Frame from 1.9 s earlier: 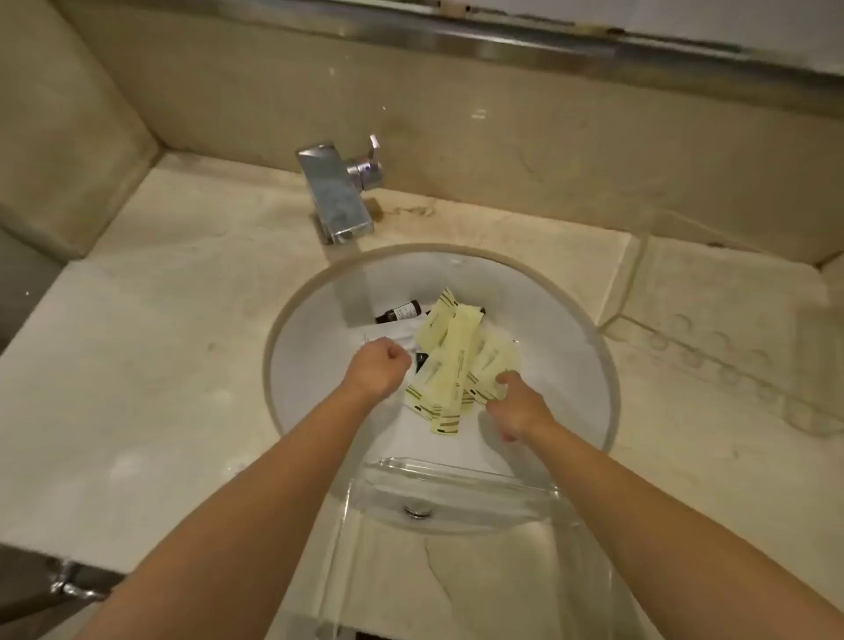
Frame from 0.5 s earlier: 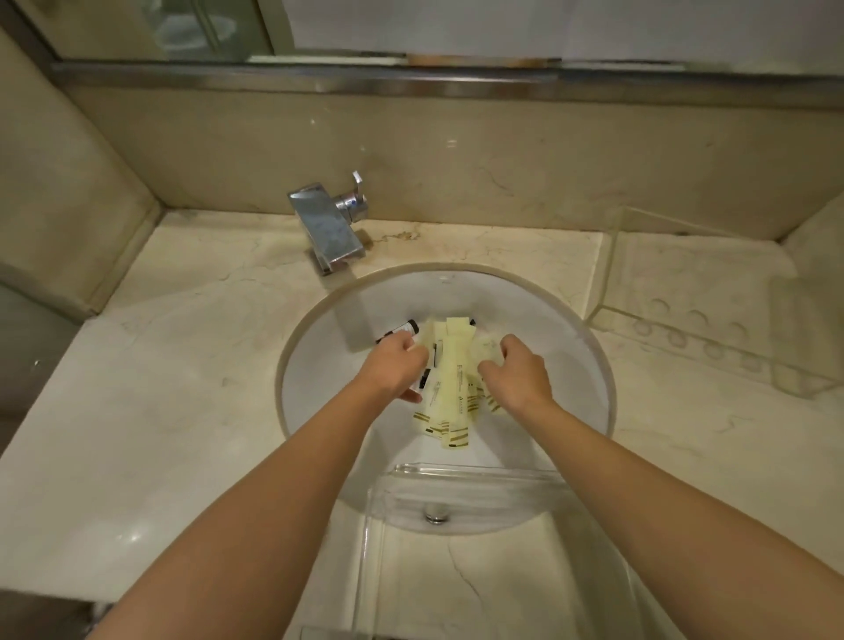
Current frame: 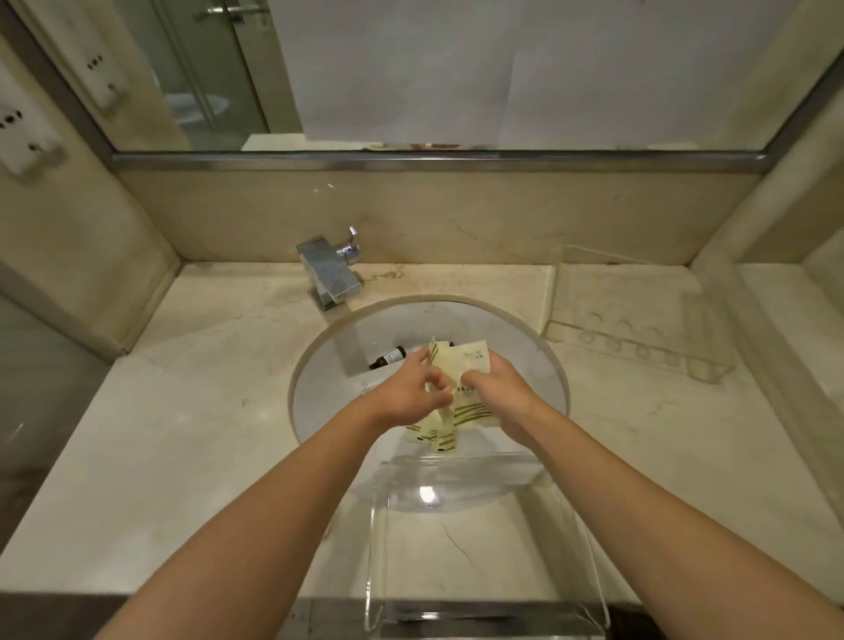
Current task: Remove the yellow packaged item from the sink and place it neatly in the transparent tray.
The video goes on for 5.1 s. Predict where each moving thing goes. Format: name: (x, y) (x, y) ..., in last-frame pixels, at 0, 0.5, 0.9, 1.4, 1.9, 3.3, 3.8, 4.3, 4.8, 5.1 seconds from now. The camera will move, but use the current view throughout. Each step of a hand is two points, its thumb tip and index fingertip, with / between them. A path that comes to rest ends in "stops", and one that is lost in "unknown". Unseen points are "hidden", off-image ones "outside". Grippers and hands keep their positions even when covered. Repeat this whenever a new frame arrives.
square yellow packet: (439, 367) (464, 445) (443, 493) (429, 557) (432, 571) (430, 581) stops
square yellow packet: (471, 383) (501, 427) (505, 483) (504, 551) (506, 565) (520, 575) stops
left hand: (452, 400)/(450, 405) (463, 433)/(443, 393) (422, 485)/(417, 476) (404, 528)/(418, 520) (415, 547)/(436, 518) (427, 464)/(427, 458) (407, 406)/(409, 411) (415, 414)/(414, 422) (424, 411)/(423, 420) (407, 411)/(411, 413)
right hand: (467, 383)/(448, 355) (480, 417)/(470, 416) (511, 460)/(498, 449) (526, 505)/(527, 505) (487, 574)/(487, 523) (502, 478)/(501, 478) (491, 411)/(489, 417) (474, 400)/(473, 398) (460, 392)/(458, 392) (461, 380)/(456, 373)

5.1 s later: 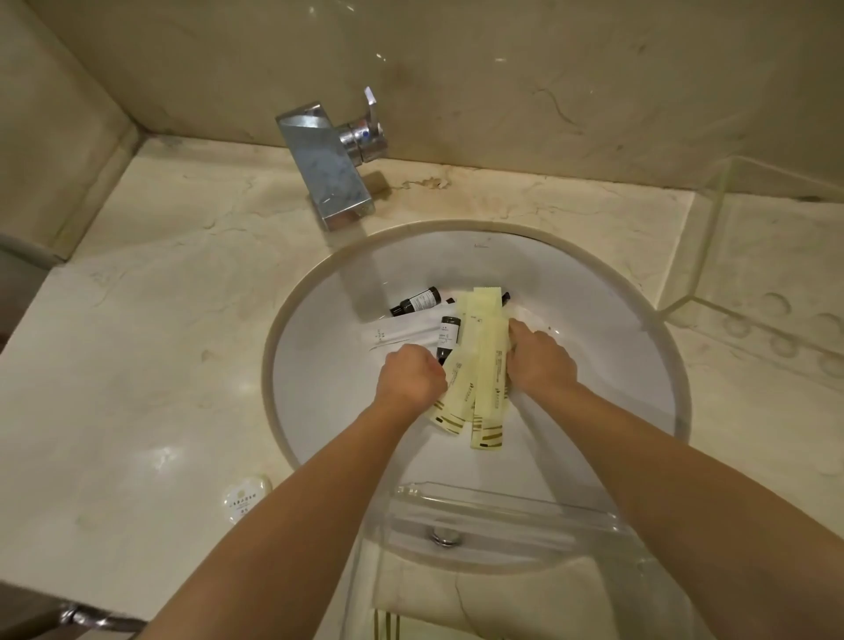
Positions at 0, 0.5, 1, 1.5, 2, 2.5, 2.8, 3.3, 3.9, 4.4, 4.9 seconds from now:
square yellow packet: (455, 392) (449, 370) (435, 375) (459, 400) (430, 498) (417, 556) (424, 585) (438, 615) (437, 637) stops
square yellow packet: (512, 350) (519, 361) (549, 373) (506, 382) (516, 481) (560, 523) (574, 577) (571, 588) (557, 627) (549, 638) outside
left hand: (433, 384)/(438, 386) (430, 354)/(425, 361) (412, 364)/(439, 358) (444, 399)/(469, 397) (431, 518)/(430, 486) (408, 562)/(401, 515) (410, 583)/(422, 562) (425, 602)/(456, 588) outside/(441, 616) outside/(445, 614) outside/(442, 620)
right hand: (514, 346)/(508, 334) (515, 364)/(548, 338) (561, 370)/(572, 344) (516, 402)/(513, 377) (516, 527)/(499, 498) (593, 586)/(580, 566) outside outside/(586, 599) outside/(586, 618) outside/(536, 622) outside

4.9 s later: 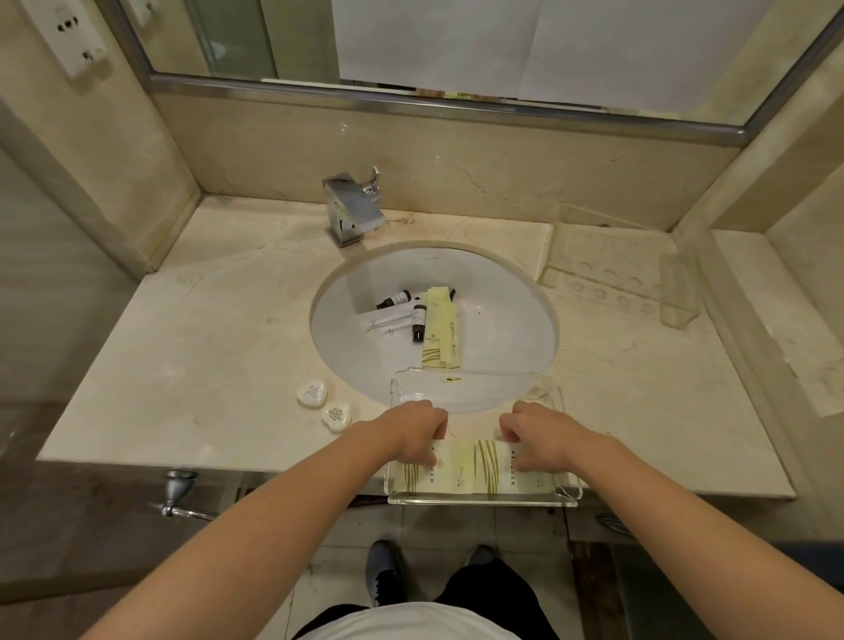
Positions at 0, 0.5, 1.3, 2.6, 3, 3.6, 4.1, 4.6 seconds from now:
long yellow packet: (446, 329) (446, 329) (446, 329) (441, 320) (446, 319) (448, 308) (477, 304) (524, 342)
long yellow packet: (433, 331) (433, 331) (433, 331) (429, 323) (434, 319) (433, 314) (442, 332) (457, 415)
left hand: (435, 459)/(440, 437) (436, 405)/(440, 390) (360, 360)/(364, 354) (428, 349)/(428, 340) (434, 342)/(441, 336) (430, 331)/(442, 328) (420, 348)/(436, 340) (410, 390)/(435, 393)
right hand: (513, 457)/(508, 441) (506, 457)/(492, 430) (455, 368)/(454, 377) (438, 353)/(439, 346) (447, 349)/(455, 336) (445, 341)/(455, 328) (467, 333)/(464, 314) (499, 370)/(505, 361)

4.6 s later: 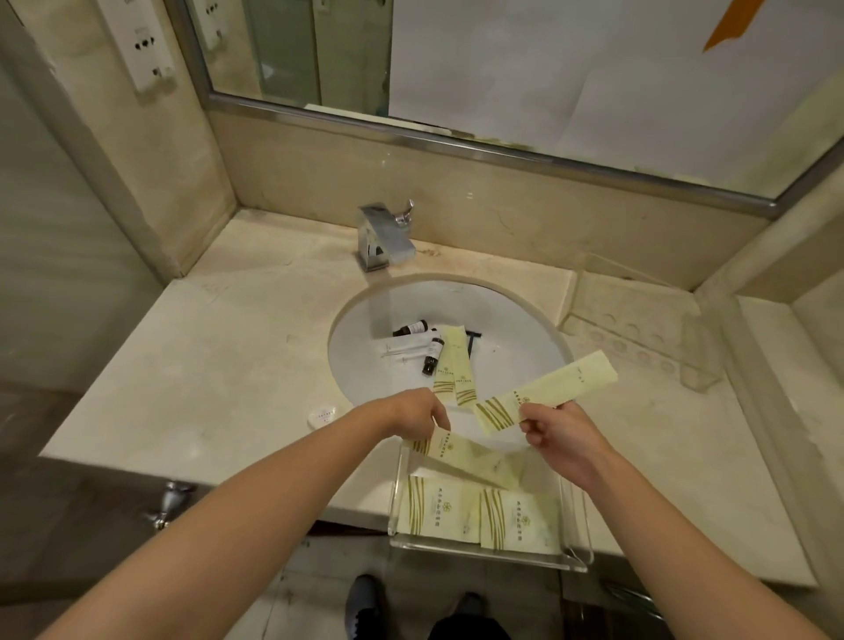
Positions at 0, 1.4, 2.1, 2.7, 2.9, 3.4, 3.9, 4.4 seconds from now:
long yellow packet: (546, 391) (482, 445) (478, 448) stops
long yellow packet: (468, 457) (470, 474) stops
long yellow packet: (462, 368) (462, 368) (462, 368) (462, 368) (462, 368) (462, 368) (477, 317) (473, 326)
left hand: (423, 426)/(448, 431) (423, 424)/(424, 409) (435, 443)/(421, 405) (448, 426)/(421, 402) (432, 386)/(417, 389) (441, 379)/(434, 383) (472, 374)/(458, 382) (455, 380)/(460, 383)
right hand: (517, 416)/(525, 408) (539, 457)/(541, 446) (515, 454)/(532, 450) (525, 413)/(530, 422) (521, 400)/(523, 406) (489, 397)/(492, 398) (466, 391)/(455, 388) (460, 386)/(460, 383)

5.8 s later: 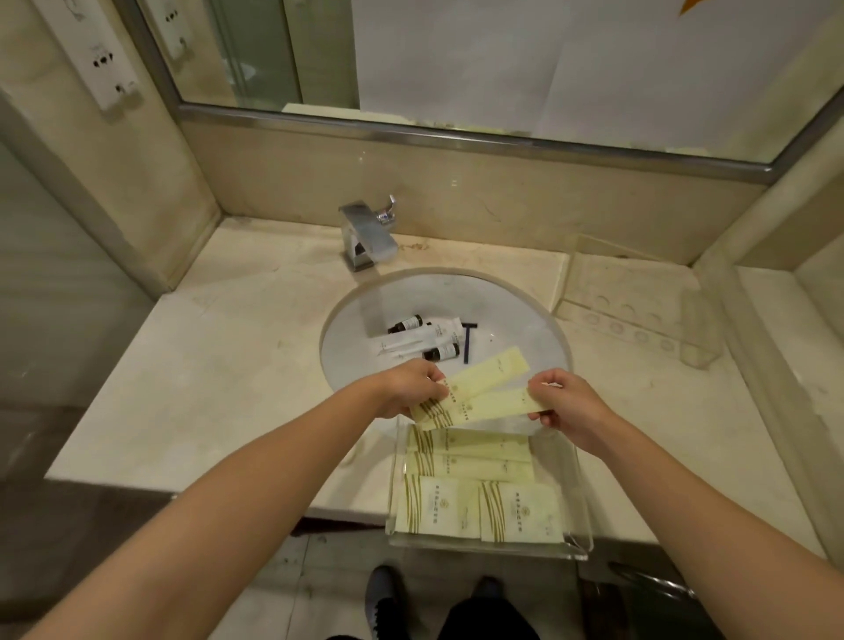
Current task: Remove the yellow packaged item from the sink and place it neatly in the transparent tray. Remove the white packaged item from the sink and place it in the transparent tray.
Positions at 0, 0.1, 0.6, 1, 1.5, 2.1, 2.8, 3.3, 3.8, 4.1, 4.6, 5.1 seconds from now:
long yellow packet: (480, 408) (480, 420) (473, 450) (466, 464) stops
long yellow packet: (472, 381) (468, 384) (454, 404) (467, 430) (473, 440) (471, 438) (469, 436) stops
left hand: (445, 389)/(444, 392) (440, 397)/(439, 399) (417, 406)/(432, 402) (426, 418)/(439, 412) (429, 419)/(433, 412) (439, 438)/(423, 415) (435, 436)/(414, 416) (409, 397)/(394, 400) (351, 387)/(345, 394) (365, 388)/(362, 394) (394, 365)/(389, 366) (393, 353)/(391, 335)
right hand: (530, 390)/(530, 389) (530, 411)/(531, 406) (517, 446)/(519, 439) (522, 448)/(531, 423) (520, 449)/(525, 436) (508, 451)/(520, 432) (508, 451)/(523, 442) (514, 426)/(527, 434) (500, 405)/(503, 414) (489, 397)/(489, 403) (472, 365)/(472, 366) (466, 350)/(450, 329)

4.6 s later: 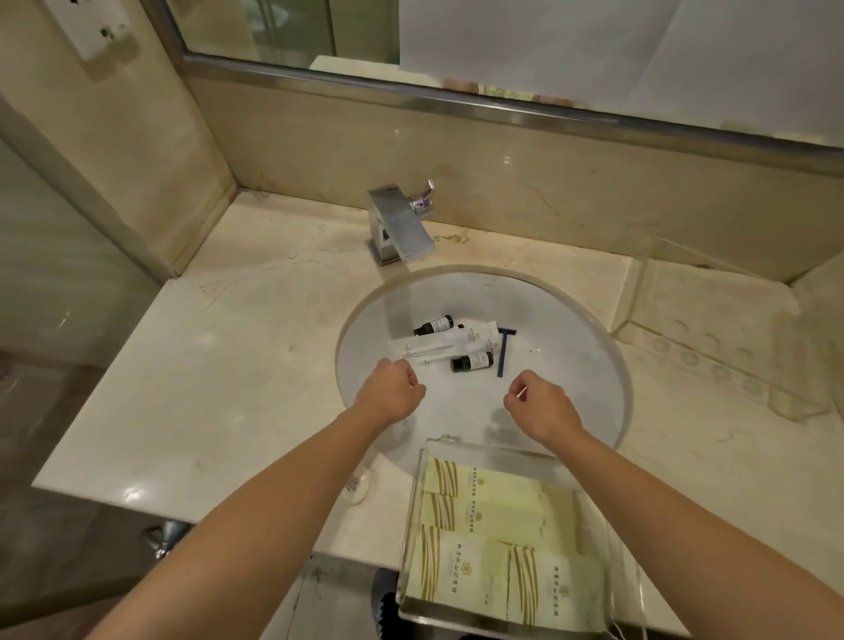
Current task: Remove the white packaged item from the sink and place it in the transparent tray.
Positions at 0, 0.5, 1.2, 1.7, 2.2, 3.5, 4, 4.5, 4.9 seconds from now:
long white packet: (444, 340) (451, 336) (460, 337) (485, 331) (494, 378) (517, 487) (512, 483) stops
long white packet: (446, 354) (446, 354) (471, 370) (515, 366) (590, 374) (521, 527) (507, 522) stops
left hand: (419, 386)/(413, 386) (418, 361)/(418, 339) (427, 349)/(417, 353) (429, 342)/(442, 348) (438, 382)/(433, 397) (448, 466)/(459, 457) (452, 477)/(451, 472) (453, 475)/(450, 478) (459, 507)/(448, 481)
right hand: (511, 395)/(511, 395) (503, 367)/(485, 337) (514, 371)/(510, 364) (548, 389)/(554, 369) (619, 418)/(616, 419) (580, 542)/(585, 533) (565, 535)/(584, 517) (565, 533)/(573, 513) (567, 525)/(572, 505)

